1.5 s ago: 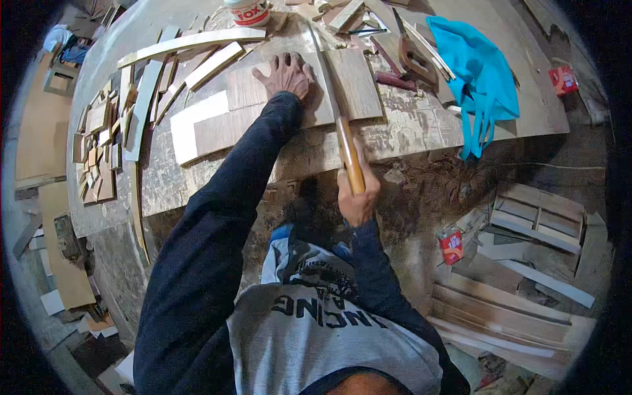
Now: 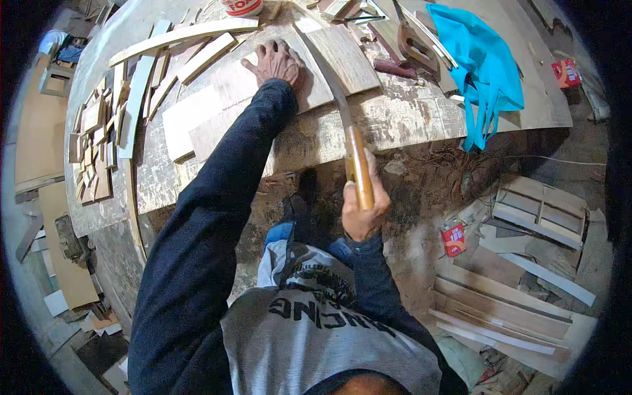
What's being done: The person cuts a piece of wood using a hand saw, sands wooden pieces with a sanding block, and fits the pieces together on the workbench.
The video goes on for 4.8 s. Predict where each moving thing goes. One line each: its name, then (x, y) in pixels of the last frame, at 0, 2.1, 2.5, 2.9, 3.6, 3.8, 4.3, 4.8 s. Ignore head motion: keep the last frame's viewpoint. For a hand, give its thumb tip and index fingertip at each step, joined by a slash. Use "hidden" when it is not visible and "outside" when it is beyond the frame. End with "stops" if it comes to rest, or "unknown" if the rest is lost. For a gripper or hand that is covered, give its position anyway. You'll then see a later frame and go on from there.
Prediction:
hand saw with orange wooden handle: (347, 117) (369, 167) (389, 123) (441, 120) (427, 145) (420, 142) (408, 137) (411, 138)
notched brown plywood board: (286, 84) (289, 77) (293, 61) (273, 36) (265, 95) (269, 96) (269, 98) (264, 93)
left hand: (293, 58)/(283, 42) (250, 35)/(246, 35) (264, 23)/(248, 39) (252, 35)/(260, 14) (275, 120)/(288, 102) (283, 126)/(295, 105) (285, 131)/(294, 108) (258, 114)/(273, 91)
right hand: (355, 184)/(370, 154) (386, 245)/(400, 215) (399, 230)/(425, 199) (424, 228)/(428, 215) (426, 235)/(444, 205) (422, 230)/(439, 201) (415, 218)/(430, 189) (417, 219)/(433, 191)

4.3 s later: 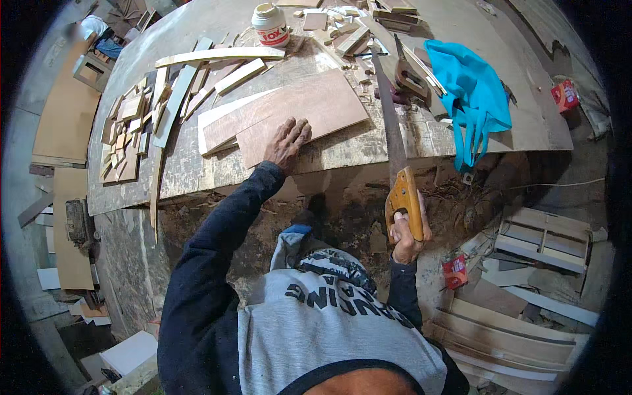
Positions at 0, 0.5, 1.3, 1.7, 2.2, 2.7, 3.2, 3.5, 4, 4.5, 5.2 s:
hand saw with orange wooden handle: (396, 148) (398, 149) (393, 151) (362, 152) (358, 148) (355, 152) (347, 132) (347, 130) (345, 134) (344, 139) (341, 123)
notched brown plywood board: (288, 115) (285, 109) (294, 90) (304, 94) (305, 101) (303, 105) (302, 106) (303, 104) stops
left hand: (299, 143)/(308, 125) (278, 126)/(293, 108) (271, 57)/(269, 53) (286, 63)/(288, 59) (300, 64)/(291, 69) (309, 82)/(303, 73) (312, 78)/(306, 74) (319, 93)/(311, 73) (317, 90)/(311, 72) (318, 80)/(313, 67) (319, 80)/(315, 69)
right hand: (402, 218)/(416, 193) (404, 218)/(419, 195) (402, 229)/(417, 206) (380, 223)/(390, 198) (376, 218)/(387, 193) (369, 216)/(377, 195) (356, 187)/(368, 162) (356, 186)/(370, 163) (349, 192)/(363, 167) (350, 199)/(363, 174) (347, 183)/(357, 164)

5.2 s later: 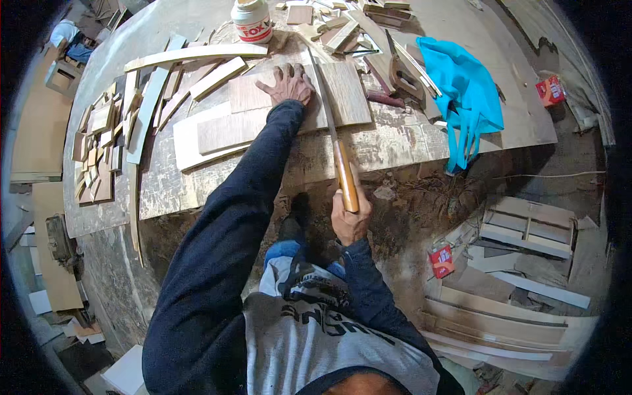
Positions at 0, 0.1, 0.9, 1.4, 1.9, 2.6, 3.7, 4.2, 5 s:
hand saw with orange wooden handle: (333, 131) (336, 138) (340, 169) (345, 165) (342, 150) (341, 139) (346, 170) (335, 139) (343, 175)
left hand: (303, 80)/(297, 68) (304, 80)/(298, 68) (300, 83)/(291, 68) (303, 86)/(293, 71) (305, 97)/(297, 80) (308, 97)/(300, 79) (303, 99)/(296, 79) stops
right hand: (343, 196)/(352, 175) (344, 202)/(355, 179) (353, 239)/(364, 214) (354, 236)/(368, 210) (354, 213)/(361, 191) (355, 201)/(361, 180) (359, 231)/(369, 205) (348, 203)/(358, 177) (357, 238)/(367, 213)

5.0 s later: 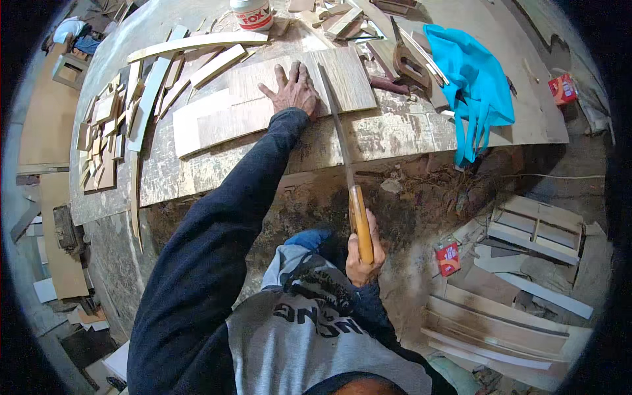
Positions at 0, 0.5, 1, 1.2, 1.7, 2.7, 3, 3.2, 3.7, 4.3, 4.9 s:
hand saw with orange wooden handle: (346, 163) (338, 105) (336, 105) (334, 103) (332, 96) (339, 123) (335, 99) (341, 129) (347, 122) (345, 147) (339, 113)
left hand: (308, 85)/(302, 66) (310, 85)/(304, 66) (309, 71)/(299, 53) (310, 67)/(301, 55) (310, 65)/(303, 60) (308, 60)/(304, 62) (309, 63)/(305, 61) (305, 63)/(301, 60) (300, 58)/(297, 60) (303, 56)/(301, 56) (305, 60)/(304, 59)
right hand: (357, 230)/(369, 204) (349, 162)/(358, 135) (345, 168)/(360, 135) (340, 173)/(360, 137) (352, 151)/(356, 125) (359, 189)/(363, 165) (351, 154)/(354, 132) (360, 195)/(363, 171) (369, 190)/(372, 163) (356, 220)/(368, 195) (349, 182)/(361, 156)

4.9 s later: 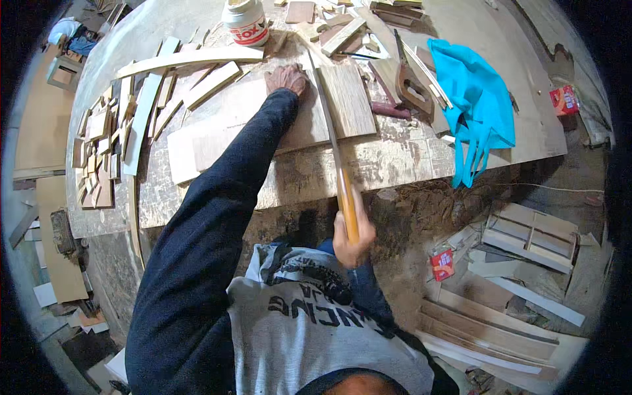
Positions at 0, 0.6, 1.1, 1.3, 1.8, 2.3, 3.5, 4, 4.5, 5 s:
hand saw with orange wooden handle: (335, 146) (338, 167) (339, 172) (337, 143) (336, 143) (339, 145) (336, 161) (331, 165) (302, 144) (308, 139)
notched brown plywood board: (286, 113) (286, 113) (286, 113) (288, 108) (287, 108) (288, 115) (296, 115) (285, 120) (262, 127) (285, 119)
left hand: (300, 77)/(299, 75) (300, 78)/(297, 77) (299, 76)/(298, 73) (299, 74)/(297, 73) (301, 76)/(297, 75) (305, 82)/(303, 78) (326, 72)/(309, 79) (308, 77)/(302, 86) (297, 82)/(295, 90) (307, 76)/(301, 83)
right hand: (344, 217)/(357, 191) (351, 236)/(362, 209) (351, 243)/(364, 215) (347, 210)/(359, 180) (350, 212)/(362, 182) (353, 216)/(362, 189) (359, 86)/(360, 73) (358, 90)/(354, 83) (350, 97)/(347, 87) (361, 186)/(370, 167)

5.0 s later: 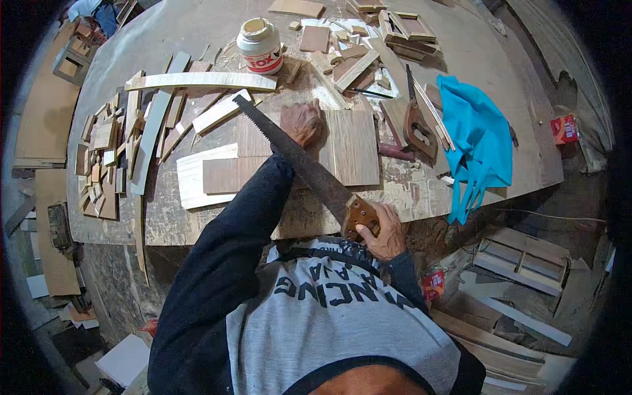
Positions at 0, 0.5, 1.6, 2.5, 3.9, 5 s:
hand saw with orange wooden handle: (316, 176) (376, 168) (355, 196) (354, 207) (353, 233) (356, 246)
notched brown plywood board: (294, 151) (291, 148) (299, 145) (297, 147) (300, 171) (300, 178)
left hand: (318, 110)/(311, 116) (309, 107)/(305, 110) (313, 119)/(306, 105) (316, 116)/(308, 107) (331, 169)/(316, 143) (331, 176)/(316, 153)
right hand: (363, 224)/(372, 206) (388, 235)/(392, 227) (373, 259)/(381, 241) (369, 279)/(378, 255) (361, 295)/(375, 275) (359, 300)/(372, 283)

